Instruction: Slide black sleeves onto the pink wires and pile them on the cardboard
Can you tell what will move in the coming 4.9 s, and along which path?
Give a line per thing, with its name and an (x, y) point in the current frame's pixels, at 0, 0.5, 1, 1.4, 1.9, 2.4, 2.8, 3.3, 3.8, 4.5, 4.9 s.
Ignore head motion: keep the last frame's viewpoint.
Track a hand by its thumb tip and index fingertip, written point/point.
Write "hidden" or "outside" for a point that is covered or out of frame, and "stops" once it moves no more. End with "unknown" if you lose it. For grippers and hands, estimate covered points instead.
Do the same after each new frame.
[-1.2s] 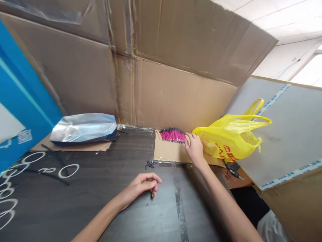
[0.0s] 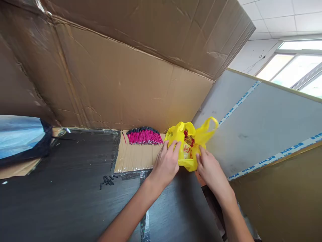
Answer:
yellow plastic bag: (187, 145) (189, 145) (191, 143) (192, 143) (196, 146) (196, 146) (199, 150) stops
bundle of pink wires with gold tips: hidden hidden hidden hidden (205, 129) (228, 209) (120, 240) (120, 222) (125, 220) (125, 220) (128, 215)
white rubber band: hidden hidden hidden hidden (206, 129) (230, 215) (119, 241) (118, 219) (123, 220) (125, 217) (125, 211)
left hand: (173, 157)/(181, 143) (184, 161)/(193, 153) (182, 158)/(189, 156) (181, 157)/(187, 157) (183, 159)/(192, 158) (179, 170)/(183, 161) (124, 234)/(134, 215) (123, 226)/(131, 207) (121, 223)/(127, 212) (125, 222)/(129, 211) (119, 221)/(119, 220)

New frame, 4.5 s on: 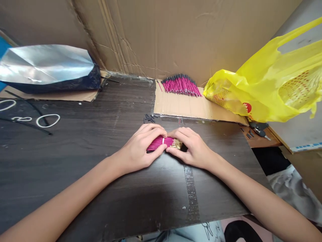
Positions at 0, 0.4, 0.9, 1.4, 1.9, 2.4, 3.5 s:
bundle of pink wires with gold tips: (164, 143) (167, 140) (165, 138) (166, 137) (167, 135) (167, 139) (168, 146)
white rubber band: (164, 141) (164, 136) (166, 136) (165, 133) (163, 135) stops
left hand: (164, 145)/(167, 138) (159, 141)/(159, 141) (159, 139)/(157, 144) (158, 135)/(154, 140) (160, 135)/(156, 139) (157, 135)/(155, 139) (155, 134)/(151, 139)
right hand: (168, 151)/(166, 139) (164, 149)/(170, 144) (161, 147)/(170, 144) (166, 146)/(172, 143) (164, 147)/(166, 145) (167, 150)/(167, 150) (171, 155)/(170, 155)

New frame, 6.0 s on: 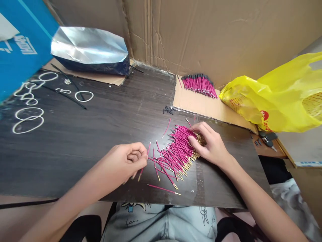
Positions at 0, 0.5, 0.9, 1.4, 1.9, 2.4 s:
left hand: (146, 160)/(141, 164) (151, 183)/(162, 171) (163, 165)/(169, 164) (170, 184)/(181, 175) (173, 181)/(179, 160) (175, 159)/(177, 131)

